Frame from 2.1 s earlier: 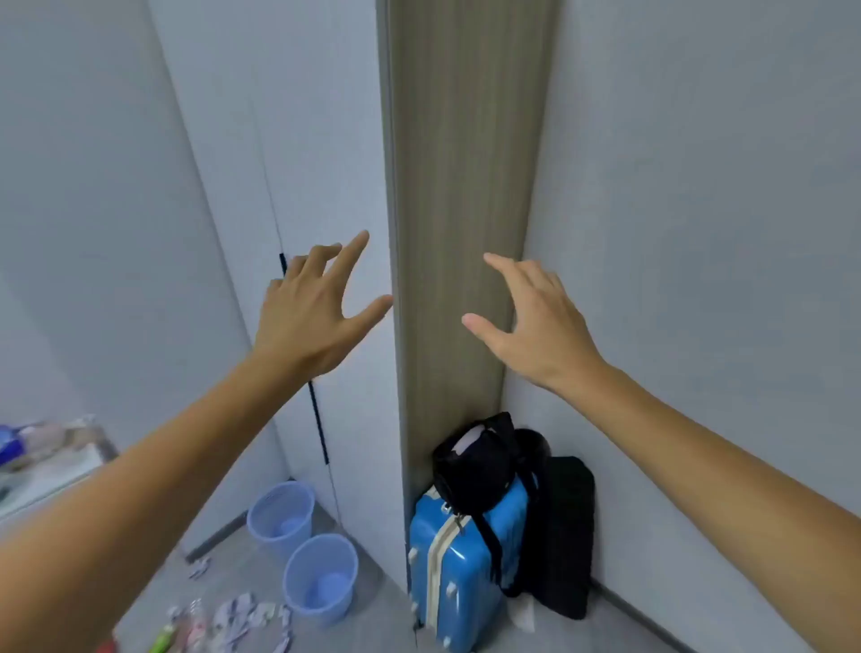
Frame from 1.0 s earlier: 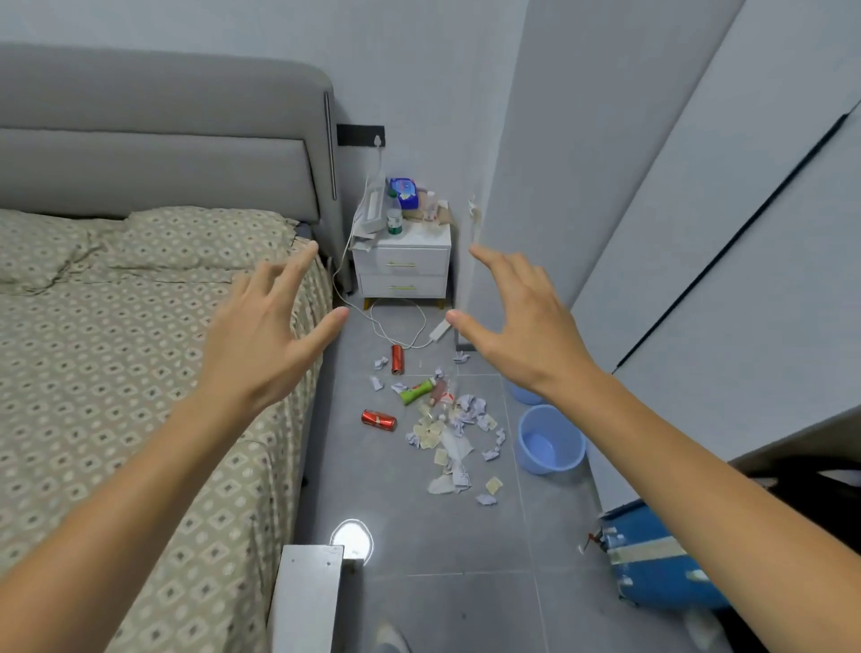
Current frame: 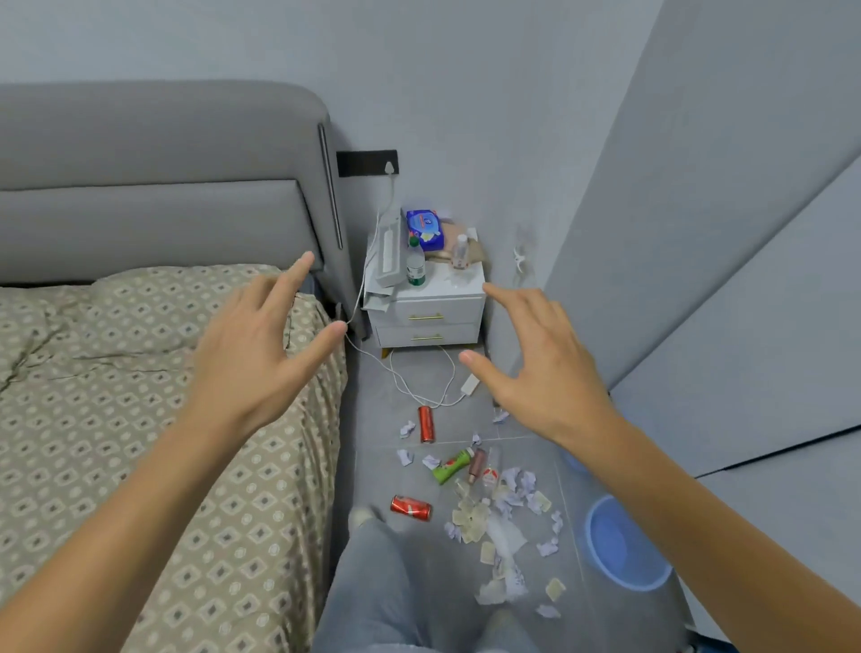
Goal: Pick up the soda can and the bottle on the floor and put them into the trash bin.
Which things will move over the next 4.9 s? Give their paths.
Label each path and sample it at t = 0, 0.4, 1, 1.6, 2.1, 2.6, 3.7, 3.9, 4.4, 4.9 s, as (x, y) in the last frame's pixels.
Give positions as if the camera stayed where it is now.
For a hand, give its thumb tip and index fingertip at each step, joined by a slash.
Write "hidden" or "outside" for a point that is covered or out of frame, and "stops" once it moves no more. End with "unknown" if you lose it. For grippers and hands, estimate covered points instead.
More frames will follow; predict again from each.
red soda can: (426, 424) (426, 424) (426, 424) (426, 424) (426, 424) (427, 423) (582, 413) (606, 416) (583, 433) (582, 432)
green bottle: (452, 467) (452, 467) (452, 467) (452, 467) (452, 467) (460, 457) (589, 457) (613, 449) (593, 444) (591, 450)
left hand: (338, 320)/(304, 250) (336, 155)/(329, 118) (352, 132)/(356, 98) (487, 243)/(509, 231) (462, 396)/(475, 389) (415, 428)/(432, 431) (579, 423)/(597, 407) (601, 424)/(614, 408) (581, 432)/(594, 425) (591, 434)/(603, 432)
right hand: (467, 350)/(489, 283) (407, 199)/(433, 163) (415, 170)/(435, 148) (506, 280)/(526, 279) (476, 425)/(491, 426) (453, 455)/(468, 458) (589, 451)/(618, 457) (612, 447)/(633, 454) (587, 445)/(603, 442) (592, 440)/(604, 438)

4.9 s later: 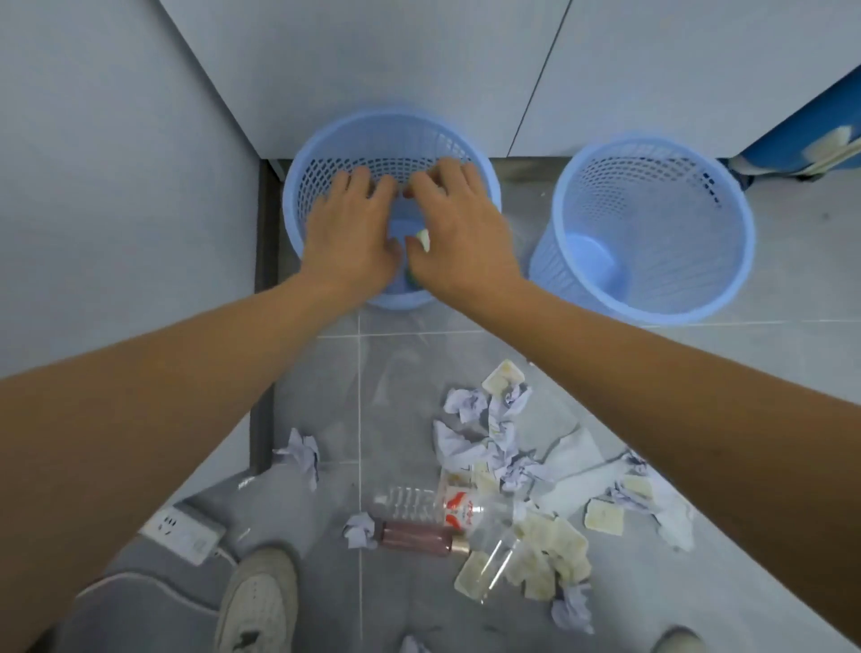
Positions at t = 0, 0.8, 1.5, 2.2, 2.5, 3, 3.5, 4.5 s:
clear water bottle with red label: (444, 508) (445, 499) (315, 224) (376, 156) (401, 195) stops
clear plastic cup: (495, 563) (501, 563) (601, 235) (400, 189) hidden hidden hidden hidden
slim pink bottle: (421, 540) (421, 540) (421, 540) (421, 540) (421, 540) (421, 540) (428, 549) (360, 195)
dented red soda can: outside outside outside outside outside outside outside (538, 210)
left hand: (392, 237)/(386, 200) (430, 523)/(438, 470) (408, 305)/(347, 236) (388, 219)/(344, 145) (373, 314)/(325, 246) (453, 603)/(435, 560) (445, 599)/(410, 542) (401, 207)/(358, 169)
right hand: (417, 239)/(416, 202) (483, 554)/(518, 554) (510, 273)/(623, 166) (434, 200)/(443, 153) (507, 392)/(514, 362) outside outside (516, 204)/(685, 29)

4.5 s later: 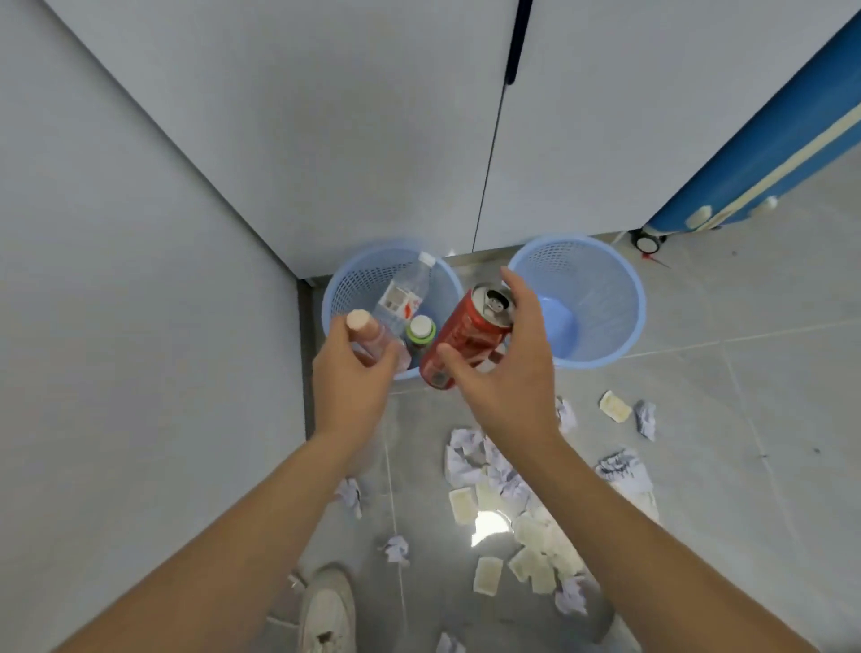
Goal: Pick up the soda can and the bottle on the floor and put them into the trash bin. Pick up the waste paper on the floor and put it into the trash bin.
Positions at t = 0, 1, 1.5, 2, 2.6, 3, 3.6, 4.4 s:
slim pink bottle: (375, 338) (432, 332) stops
dented red soda can: (467, 335) (431, 299) (431, 299) (431, 299) (431, 299) (431, 299) hidden hidden
crumpled printed paper: (627, 479) (627, 479) (627, 479) (627, 479) (627, 479) (627, 479) (608, 469) (604, 441)
small paper wad and yellow packet: (634, 415) (634, 415) (634, 415) (634, 415) (634, 415) (634, 415) (635, 415) (605, 325)
left hand: (396, 348)/(374, 334) (411, 365)/(379, 325) (600, 483)/(557, 452) (690, 527)/(639, 509) (741, 575)/(687, 586) (777, 528)/(729, 539) (650, 460)/(617, 460) (663, 460)/(632, 441)
right hand: (443, 355)/(499, 279) (496, 358)/(501, 327) (706, 449)/(698, 432) (801, 474)/(794, 450) (788, 477)/(749, 448) (764, 430)/(730, 414) (668, 424)/(623, 422) (624, 339)/(623, 336)

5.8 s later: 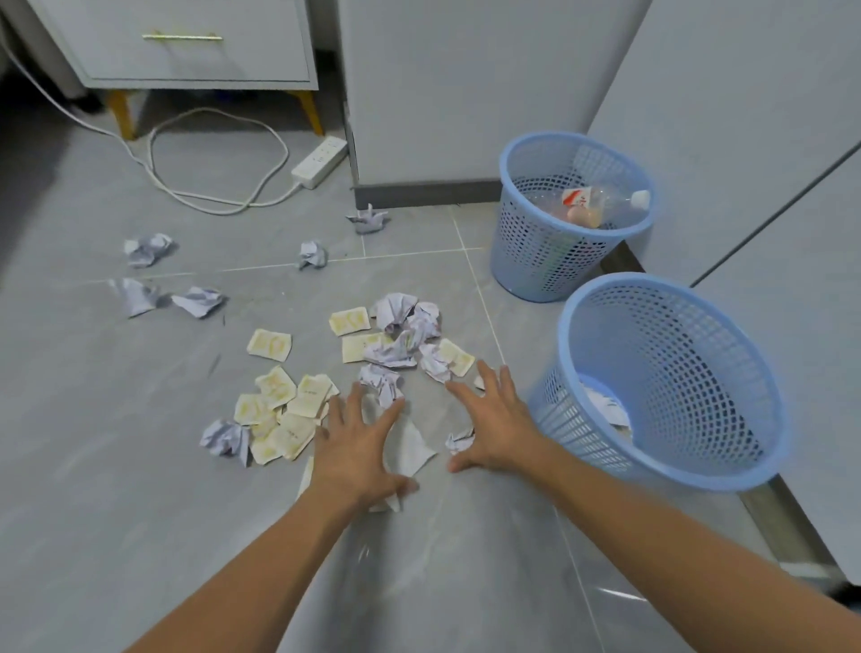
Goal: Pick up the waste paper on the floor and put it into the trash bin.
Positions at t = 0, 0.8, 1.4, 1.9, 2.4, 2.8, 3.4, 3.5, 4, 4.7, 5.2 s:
white tissue sheet: (404, 451) (442, 317) (600, 391) (600, 391) (600, 391) (600, 391) (600, 391) (600, 391) (600, 391) hidden hidden
crumpled paper wad: (461, 440) (551, 317) (670, 442) hidden hidden hidden hidden hidden hidden hidden hidden
bunch of yellow paper packets: (282, 411) (282, 411) (282, 411) (282, 411) (288, 394) (312, 418) (307, 369) (317, 350) (635, 298) hidden hidden
bunch of crumpled paper: (405, 331) (405, 331) (405, 331) (405, 331) (379, 333) (390, 360) (395, 342) (400, 321) (686, 328) (628, 385) (628, 385)
left hand: (420, 484)/(402, 396) (449, 313)/(451, 299) (579, 339)/(568, 304) (312, 412)/(303, 391) (329, 409)/(309, 377) (298, 432)/(308, 413) (309, 372)/(310, 365) (327, 347)/(327, 341) (643, 304)/(637, 297) (446, 329)/(451, 317) (311, 429)/(295, 390)
right hand: (448, 470)/(449, 381) (521, 314)/(529, 309) (664, 372)/(670, 330) (384, 400)/(390, 355) (363, 359)/(376, 308) (387, 373)/(389, 340) (391, 356)/(390, 318) (399, 339)/(398, 296) (687, 356)/(708, 299) (517, 324)/(516, 299) (429, 381)/(420, 339)

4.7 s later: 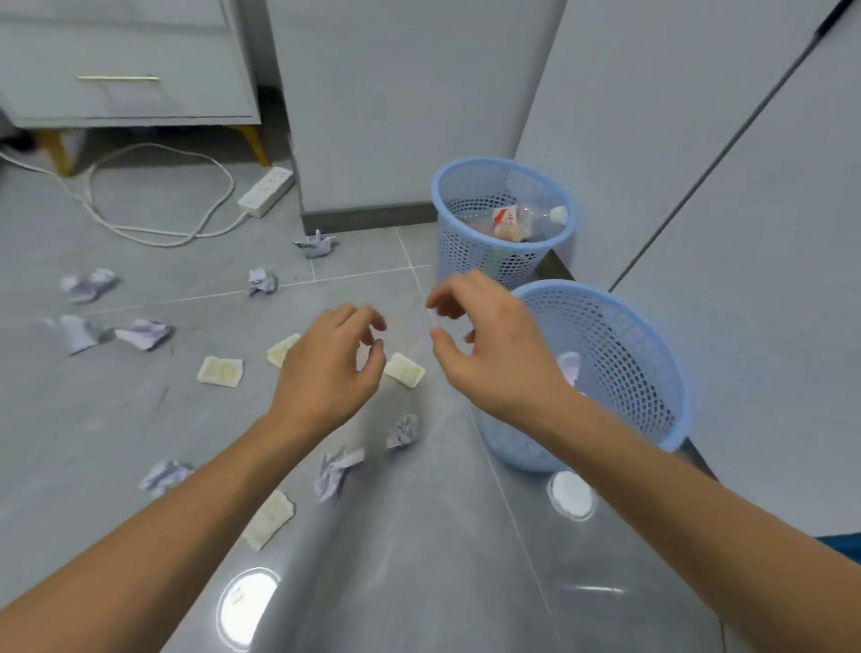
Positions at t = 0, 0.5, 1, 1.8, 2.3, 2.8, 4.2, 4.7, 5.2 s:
handful of yellow paper packets: (250, 455) (250, 453) (261, 457) (270, 378) (573, 331) hidden hidden hidden hidden
yellow paper packet: (404, 369) (391, 357) (346, 370) (336, 364) (619, 339) hidden hidden hidden hidden
crumpled paper wad with packet: (165, 477) (165, 477) (165, 477) (165, 477) (165, 477) (165, 477) (235, 553) (203, 546) (511, 315)
twisted paper scrap with packet: (336, 470) (336, 470) (336, 470) (336, 470) (336, 470) (336, 470) (291, 510) (290, 510) (585, 318)
left hand: (380, 340)/(384, 329) (262, 451)/(245, 414) (262, 464)/(261, 452) (288, 383)/(283, 376) (580, 342)/(571, 316) (287, 381)/(282, 370) (258, 551)/(235, 551) (215, 538)/(201, 549) (533, 310)/(512, 311)
right hand: (437, 330)/(434, 308) (379, 394)/(370, 355) (359, 377)/(343, 365) (344, 372)/(333, 366) (609, 362)/(606, 336) (346, 403)/(343, 381) (290, 518)/(296, 503) (291, 525)/(287, 510) (571, 326)/(581, 321)

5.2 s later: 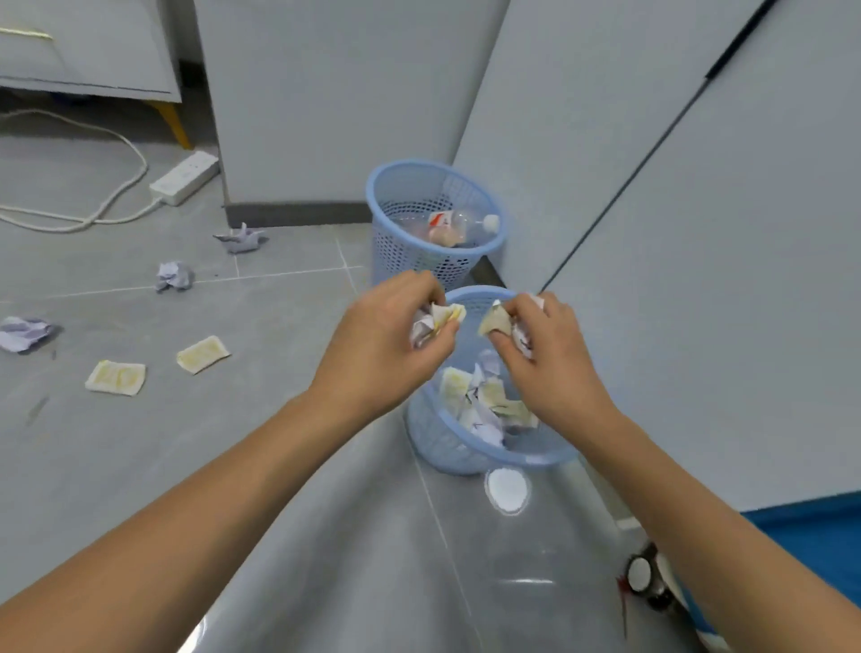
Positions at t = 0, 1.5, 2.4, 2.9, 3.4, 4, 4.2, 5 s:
crumpled paper ball: outside outside hidden hidden outside outside (87, 181) hidden
crumpled paper scraps: (239, 240) (239, 240) (239, 240) (239, 240) (179, 270) (172, 299) (211, 255) (487, 350)

